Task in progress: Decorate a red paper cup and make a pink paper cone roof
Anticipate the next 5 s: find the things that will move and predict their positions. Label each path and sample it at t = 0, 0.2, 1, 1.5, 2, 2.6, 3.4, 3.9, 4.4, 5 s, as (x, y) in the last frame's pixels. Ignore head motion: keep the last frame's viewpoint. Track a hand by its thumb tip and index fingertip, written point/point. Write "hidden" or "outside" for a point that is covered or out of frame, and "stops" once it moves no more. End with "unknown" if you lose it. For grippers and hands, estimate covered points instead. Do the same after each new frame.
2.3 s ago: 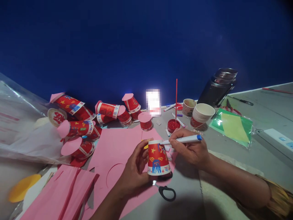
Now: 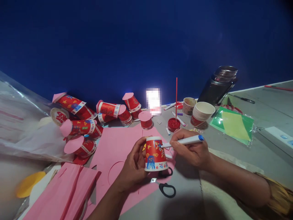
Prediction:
red decorated paper cup: (156, 154) (156, 154) (158, 156) (157, 155) (156, 156) (159, 158) stops
left hand: (156, 172)/(146, 139) (157, 174)/(147, 139) (159, 177)/(150, 140) (158, 177)/(148, 140) (156, 176)/(147, 140) (160, 179)/(150, 141) (160, 179)/(151, 142) (158, 180)/(150, 142) (157, 181)/(150, 141) (160, 178)/(152, 142)

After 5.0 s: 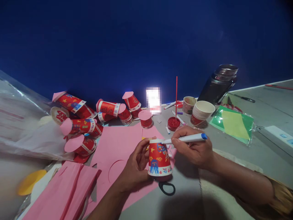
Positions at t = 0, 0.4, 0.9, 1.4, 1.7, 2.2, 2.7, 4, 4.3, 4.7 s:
red decorated paper cup: (159, 158) (159, 157) (159, 157) (156, 150) (151, 146) (154, 143) (169, 170) (149, 153) (155, 158) (153, 157)
white marker with blue end: (184, 139) (183, 142) (184, 142) (183, 130) (176, 145) (177, 138) (177, 139) (193, 142) (195, 143) (191, 156)
left hand: (160, 177)/(152, 140) (160, 176)/(152, 140) (159, 175)/(150, 140) (157, 170)/(147, 139) (152, 161)/(141, 137) (152, 160)/(145, 141) (159, 182)/(160, 150) (145, 170)/(149, 143) (162, 177)/(147, 144) (159, 171)/(143, 142)
right hand: (174, 138)/(173, 144) (174, 140)/(174, 147) (175, 141)/(175, 147) (173, 132)/(169, 129) (164, 147)/(164, 141) (168, 136)/(167, 133) (173, 151)/(169, 144) (187, 140)/(182, 142) (188, 141)/(183, 143) (178, 156)/(177, 155)

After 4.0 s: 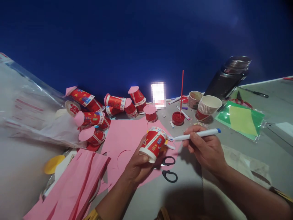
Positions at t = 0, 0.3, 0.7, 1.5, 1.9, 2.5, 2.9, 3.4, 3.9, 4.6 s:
red decorated paper cup: (153, 144) (159, 149) (157, 148) (157, 152) (158, 154) (159, 155) (160, 155) (159, 154) (161, 155) (164, 157)
white marker with blue end: (196, 134) (198, 136) (193, 148) (189, 160) (186, 160) (187, 161) (187, 160) (188, 165) (192, 159) (192, 161)
left hand: (150, 158)/(154, 136) (165, 165)/(152, 136) (162, 160)/(148, 134) (165, 164)/(156, 136) (164, 164)/(155, 135) (160, 165)/(157, 136) (160, 166)/(155, 135) (161, 165)/(154, 135) (160, 166)/(155, 136) (160, 169)/(157, 137)
right hand: (190, 133)/(185, 135) (192, 134)/(186, 136) (181, 147)/(180, 146) (175, 159)/(173, 160) (173, 159)/(172, 161) (173, 160)/(172, 161) (173, 159)/(172, 161) (174, 165)/(174, 169) (177, 158)/(177, 163) (178, 158)/(178, 165)

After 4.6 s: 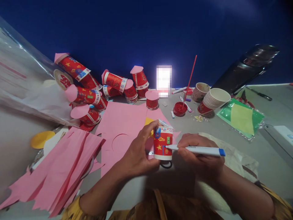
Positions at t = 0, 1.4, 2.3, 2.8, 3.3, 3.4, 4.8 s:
white marker with blue end: (195, 150) (201, 156) (199, 161) (203, 158) (200, 156) (198, 157) (203, 152)
left hand: (157, 155)/(159, 123) (159, 153)/(153, 119) (158, 151)/(155, 120) (160, 153)/(153, 119) (162, 151)/(158, 121) stops
right hand: (180, 146)/(179, 152) (185, 152)/(184, 160) (180, 156)/(180, 163) (186, 152)/(186, 161) (183, 151)/(181, 158) (180, 152)/(179, 158) (185, 147)/(184, 154)

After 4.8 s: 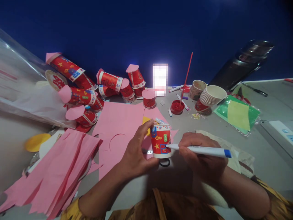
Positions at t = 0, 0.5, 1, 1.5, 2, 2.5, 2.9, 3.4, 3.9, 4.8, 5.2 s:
red decorated paper cup: (161, 141) (161, 141) (160, 140) (160, 140) (160, 140) (160, 139) (160, 138) (160, 140) (159, 139) (158, 136) (148, 130)
white marker with blue end: (198, 150) (196, 149) (194, 151) (196, 147) (195, 148) (194, 150) (195, 149) (195, 147) (198, 142) (174, 128) (183, 123)
left hand: (158, 152)/(154, 121) (158, 154)/(153, 122) (157, 151)/(153, 120) (157, 151)/(152, 120) (157, 151)/(152, 120) (158, 150)/(152, 120) (156, 149)/(151, 120) (157, 151)/(152, 120) (157, 150)/(152, 120) (160, 152)/(146, 118) (151, 141)/(145, 116)
right hand: (181, 145)/(180, 152) (181, 145)/(180, 153) (179, 148)/(179, 157) (181, 143)/(180, 149) (180, 144)/(179, 150) (178, 148)/(179, 156) (179, 148)/(180, 155) (180, 143)/(179, 149) (182, 141)/(182, 145) (164, 155)/(165, 120) (174, 130)/(173, 116)

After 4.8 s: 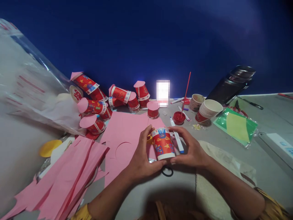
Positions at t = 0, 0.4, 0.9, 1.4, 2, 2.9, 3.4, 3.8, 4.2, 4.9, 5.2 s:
red decorated paper cup: (163, 144) (154, 138) (156, 141) (157, 141) (157, 142) stops
white marker with blue end: (177, 137) (185, 133) (185, 150) (182, 149) (182, 150) (181, 151) (186, 148) (183, 151) (182, 151) (188, 147) (188, 146)
left hand: (165, 159)/(152, 127) (156, 149)/(151, 125) (160, 153)/(153, 126) (158, 152)/(154, 127) (162, 152)/(155, 128) (160, 152)/(156, 128) (163, 153)/(157, 128) (162, 154)/(156, 128) (163, 155)/(156, 129) (166, 153)/(157, 129) (166, 155)/(156, 129)
right hand: (168, 162)/(169, 129) (177, 139)/(176, 125) (173, 150)/(170, 147) (170, 150)/(168, 147) (168, 151)/(169, 149) (169, 153)/(168, 151) (173, 149)/(171, 148) (172, 150)/(170, 150) (171, 151)/(169, 151) (176, 146)/(175, 148) (175, 145)/(174, 146)

